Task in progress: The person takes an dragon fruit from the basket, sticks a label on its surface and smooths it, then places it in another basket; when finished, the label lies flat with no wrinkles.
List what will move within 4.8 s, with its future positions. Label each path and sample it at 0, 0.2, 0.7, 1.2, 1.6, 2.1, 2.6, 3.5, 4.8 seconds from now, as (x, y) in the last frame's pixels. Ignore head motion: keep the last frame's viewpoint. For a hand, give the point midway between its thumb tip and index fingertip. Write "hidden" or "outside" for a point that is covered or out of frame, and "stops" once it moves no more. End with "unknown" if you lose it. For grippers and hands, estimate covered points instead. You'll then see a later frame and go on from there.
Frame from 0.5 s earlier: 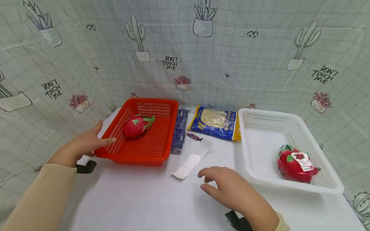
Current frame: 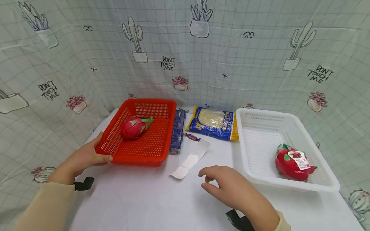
right hand: (202, 181) (201, 180) (184, 168) (148, 145) (133, 135) (127, 132) (128, 131) (132, 146) (130, 130)

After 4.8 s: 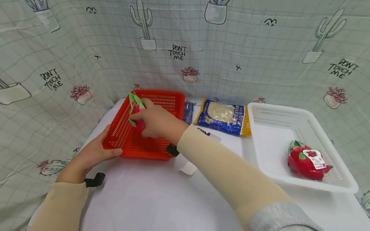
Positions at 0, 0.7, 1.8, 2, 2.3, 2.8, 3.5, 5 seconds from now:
pink dragon fruit with green tips: (138, 116) (180, 101) (228, 146) (230, 154) (230, 161) (229, 165) (231, 151) (239, 163)
right hand: (138, 125) (172, 110) (223, 153) (224, 162) (224, 168) (223, 172) (224, 165) (218, 149)

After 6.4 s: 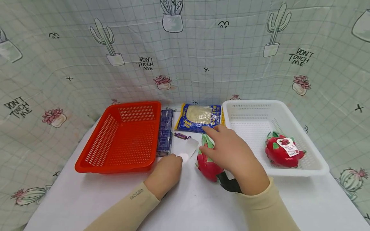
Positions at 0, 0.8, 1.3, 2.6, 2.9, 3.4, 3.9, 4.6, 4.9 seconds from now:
white label backing strip: (187, 151) (192, 126) (201, 139) (185, 125) (184, 128) (186, 169) (177, 181) stops
white and red fruit sticker: hidden (195, 123) (200, 134) (193, 135) (193, 136) (216, 124) (214, 132) (217, 156) (209, 165)
left hand: (178, 166) (192, 128) (196, 129) (183, 122) (180, 120) (193, 152) (185, 159) (208, 163) (204, 161)
right hand: (204, 138) (204, 119) (202, 125) (197, 135) (200, 134) (225, 116) (219, 121) (217, 150) (210, 160)

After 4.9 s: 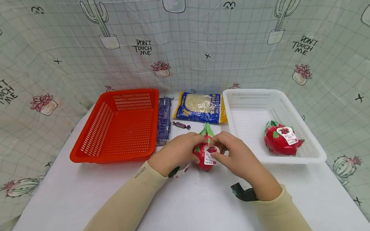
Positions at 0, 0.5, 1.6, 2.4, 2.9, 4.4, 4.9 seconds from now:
pink dragon fruit with green tips: (206, 153) (204, 153) (200, 154) (199, 154) (199, 153) (198, 153) (194, 148)
white and red fruit sticker: (211, 155) (207, 155) (206, 156) (205, 154) (205, 153) (203, 151) (200, 148)
left hand: (205, 152) (204, 151) (203, 152) (202, 150) (202, 150) (200, 149) (187, 138)
right hand: (212, 151) (206, 153) (204, 148) (206, 138) (205, 147) (205, 139) (193, 147)

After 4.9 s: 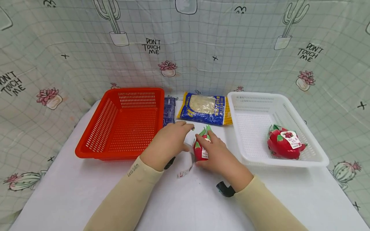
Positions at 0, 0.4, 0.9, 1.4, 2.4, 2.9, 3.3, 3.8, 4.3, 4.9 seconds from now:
pink dragon fruit with green tips: (202, 147) (202, 147) (203, 147) (245, 129) (254, 136) (253, 141) stops
white and red fruit sticker: (205, 148) (204, 151) (208, 152) (258, 136) (261, 141) (262, 143) (263, 147) (263, 148) stops
left hand: (193, 138) (192, 137) (189, 134) (222, 136) (247, 142) stops
right hand: (198, 148) (198, 149) (199, 150) (239, 132) (248, 137) (246, 141) (248, 143) (248, 139) (249, 144) (249, 144)

